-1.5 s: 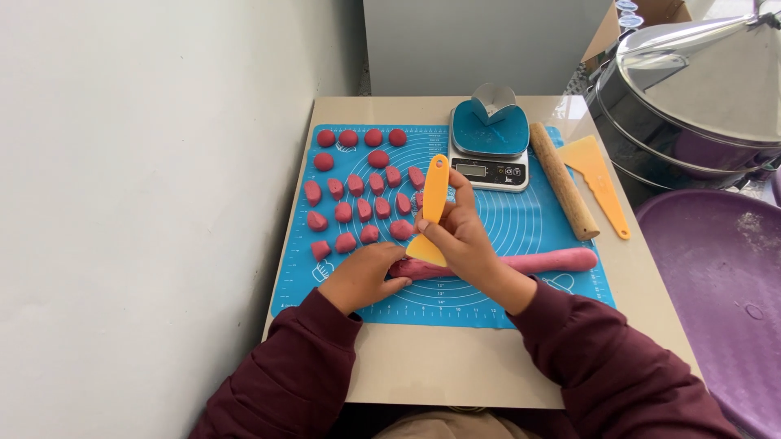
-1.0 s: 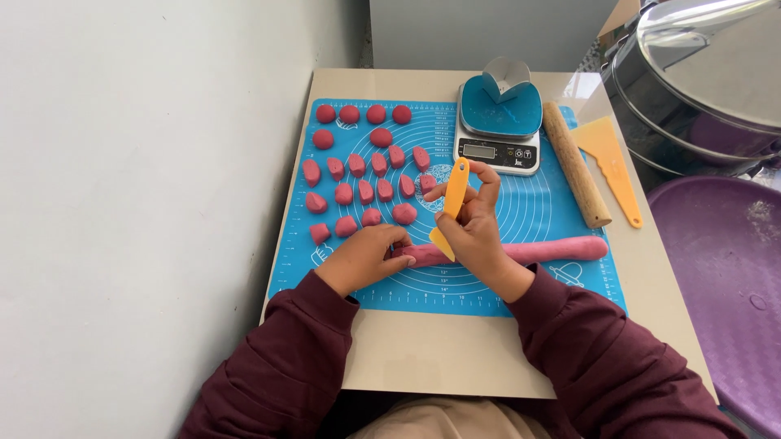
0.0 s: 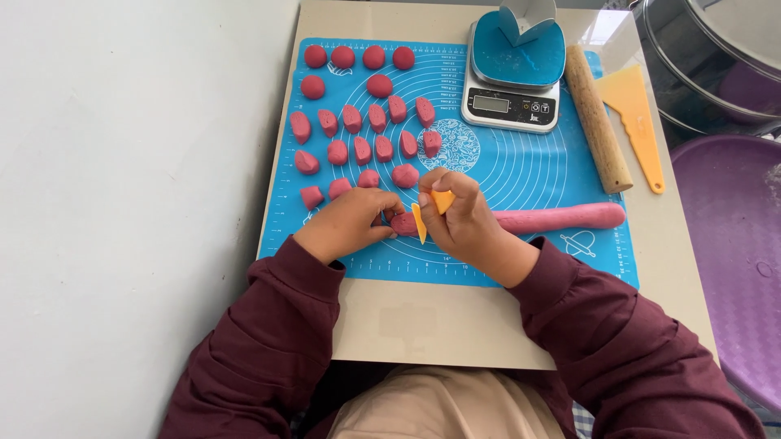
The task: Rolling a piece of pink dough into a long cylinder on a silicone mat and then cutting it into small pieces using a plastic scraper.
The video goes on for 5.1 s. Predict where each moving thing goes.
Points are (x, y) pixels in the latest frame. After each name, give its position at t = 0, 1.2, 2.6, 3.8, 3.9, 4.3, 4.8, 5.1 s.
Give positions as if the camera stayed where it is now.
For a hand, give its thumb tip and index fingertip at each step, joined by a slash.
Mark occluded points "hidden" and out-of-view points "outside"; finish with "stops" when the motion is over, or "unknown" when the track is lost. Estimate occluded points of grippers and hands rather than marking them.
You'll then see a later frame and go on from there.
small yellow plastic scraper: (433, 209) (480, 170) (444, 205) (465, 196) (469, 198) (482, 209) (478, 225) (481, 224)
rounded pink dough end piece: (403, 224) (393, 206) (381, 228) (385, 226) (381, 227) (360, 223) (315, 228) (316, 233)
left hand: (390, 231)/(400, 222) (399, 223)/(399, 202) (370, 164)/(373, 162) (401, 240)/(402, 201) (389, 243)/(392, 201) (353, 233)/(367, 209) (317, 244)/(328, 208) (327, 243)/(331, 216)
right hand: (423, 196)/(434, 186) (479, 149)/(510, 130) (430, 194)/(437, 184) (456, 180)/(469, 165) (459, 182)/(473, 168) (472, 198)/(491, 192) (469, 213)/(489, 212) (472, 213)/(493, 214)

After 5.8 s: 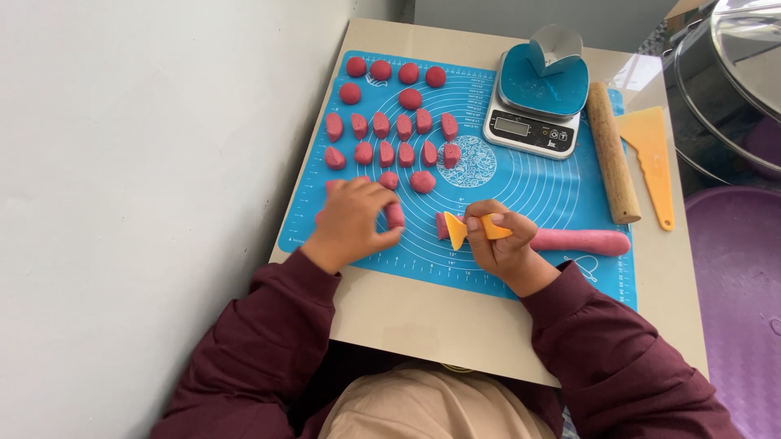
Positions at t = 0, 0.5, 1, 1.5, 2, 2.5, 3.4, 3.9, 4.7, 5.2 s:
small yellow plastic scraper: (478, 228) (485, 222) (480, 219) (471, 215) (463, 211) (467, 214) (486, 213) (494, 214) (477, 221) (482, 216)
small pink dough slice: (394, 215) (358, 215) stops
small pink dough slice: hidden hidden (444, 226) (443, 224) (443, 225) (431, 220) (384, 213) stops
small pink dough slice: hidden hidden hidden hidden hidden hidden hidden (458, 224) (456, 227) (438, 219)
left hand: (399, 230)/(394, 209) (368, 231)/(363, 197) (440, 244)/(440, 215) (442, 236)/(441, 216) (444, 242)/(442, 211) (436, 233)/(433, 208) (396, 233)/(398, 187) (421, 240)/(424, 202) (456, 249)/(456, 212) (441, 232)/(440, 208)
right hand: (472, 218)/(493, 221) (483, 212)/(504, 216) (477, 204)/(495, 204) (463, 198)/(474, 196) (453, 201)/(460, 196) (464, 198)/(475, 192) (485, 196)/(506, 194) (490, 197)/(504, 194) (464, 208)/(471, 203) (476, 200)/(490, 194)

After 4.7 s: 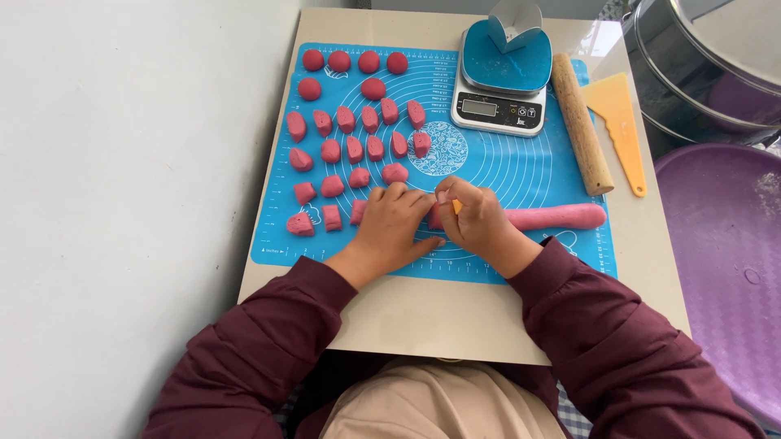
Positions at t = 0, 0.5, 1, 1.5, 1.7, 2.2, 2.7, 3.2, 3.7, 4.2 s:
small yellow plastic scraper: (455, 209) (460, 204) (465, 206) (458, 211) (457, 210) (454, 212) (453, 213) (453, 213) (481, 214) (491, 206)
small pink dough slice: (436, 217) (416, 212) (388, 212) stops
left hand: (438, 239)/(434, 202) (420, 224)/(417, 199) (388, 226)/(390, 200) (396, 228)/(395, 196) (397, 227)/(394, 196) (395, 224)/(396, 201) (400, 228)/(398, 197) (404, 228)/(401, 197) (489, 259)/(481, 203) (485, 257)/(476, 191)
right hand: (441, 197)/(447, 191) (453, 188)/(465, 180) (457, 191)/(470, 186) (449, 197)/(458, 191) (446, 198)/(455, 192) (444, 199)/(450, 192) (442, 200)/(449, 194) (441, 201)/(449, 196) (474, 201)/(491, 201) (491, 189)/(509, 191)

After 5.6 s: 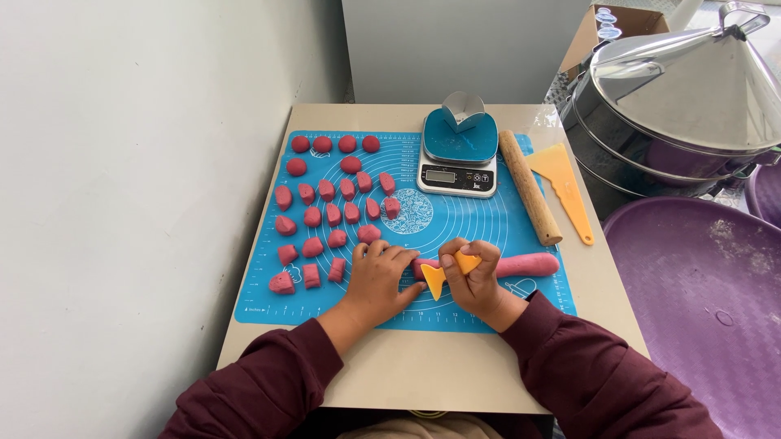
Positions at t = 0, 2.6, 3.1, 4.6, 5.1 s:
small yellow plastic scraper: (450, 270) (449, 268) (456, 271) (462, 259) (461, 259)
right hand: (448, 256)/(460, 254) (446, 257)/(457, 251) (447, 260)/(461, 256) (456, 247)/(474, 242) (455, 248)/(473, 241)

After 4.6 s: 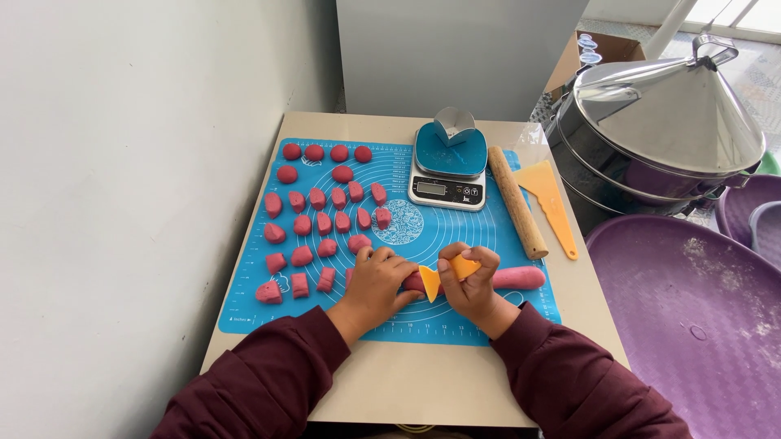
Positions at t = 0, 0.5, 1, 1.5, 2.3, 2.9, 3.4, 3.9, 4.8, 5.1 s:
small yellow plastic scraper: (449, 273) (448, 273) (448, 273) (448, 273) (447, 271) (439, 266) (426, 273) (424, 264) (448, 260) (443, 261)
small pink dough slice: hidden hidden hidden hidden (410, 279) (410, 279) (409, 281) (410, 281) (380, 257) (367, 265)
left hand: (421, 293)/(417, 269) (408, 290)/(408, 269) (407, 287)/(411, 266) (407, 288)/(413, 267) (410, 289)/(410, 259) (401, 290)/(407, 271) (410, 296)/(409, 272) (412, 296)/(408, 274) (388, 268)/(380, 252) (371, 274)/(371, 255)
right hand: (443, 260)/(461, 257) (442, 262)/(460, 256) (442, 262)/(460, 256) (440, 263)/(458, 255) (443, 261)/(460, 258) (438, 257)/(449, 248) (419, 257)/(427, 254) (415, 253)/(417, 248) (450, 243)/(464, 236) (441, 245)/(458, 239)

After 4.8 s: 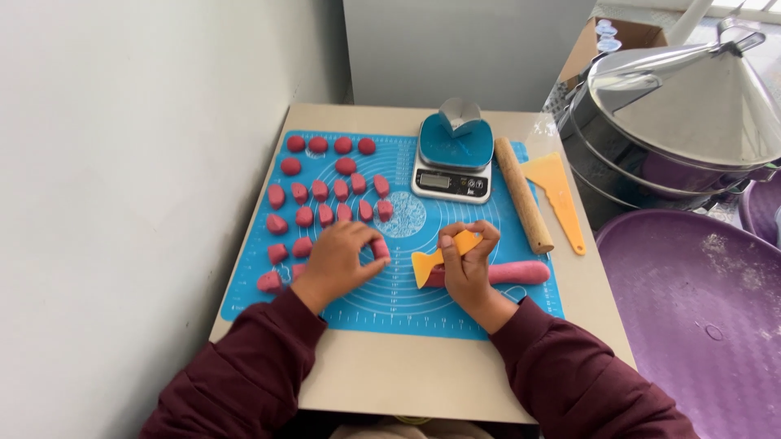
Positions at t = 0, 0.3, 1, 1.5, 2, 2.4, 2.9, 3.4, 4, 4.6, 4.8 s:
small yellow plastic scraper: (447, 254) (441, 255) (447, 256) (440, 257) (438, 264) (437, 266) (437, 257) stops
small pink dough slice: hidden hidden (421, 275) (422, 276) (422, 277) (421, 277) (421, 277) (420, 278) (394, 277) (393, 271) hidden
left hand: (387, 261)/(380, 245) (371, 268)/(371, 248) (417, 290)/(414, 261) (427, 287)/(422, 261) (426, 286)/(422, 265) (424, 287)/(420, 265) (426, 289)/(420, 262) (424, 286)/(419, 267) (409, 273)/(406, 272) (408, 269)/(412, 255) (408, 265)/(413, 250)
right hand: (449, 237)/(463, 230) (440, 239)/(457, 233) (443, 240)/(453, 233) (435, 241)/(441, 235) (430, 250)/(434, 245) (428, 253)/(432, 249) (427, 249)/(430, 242) (433, 245)/(437, 237) stops

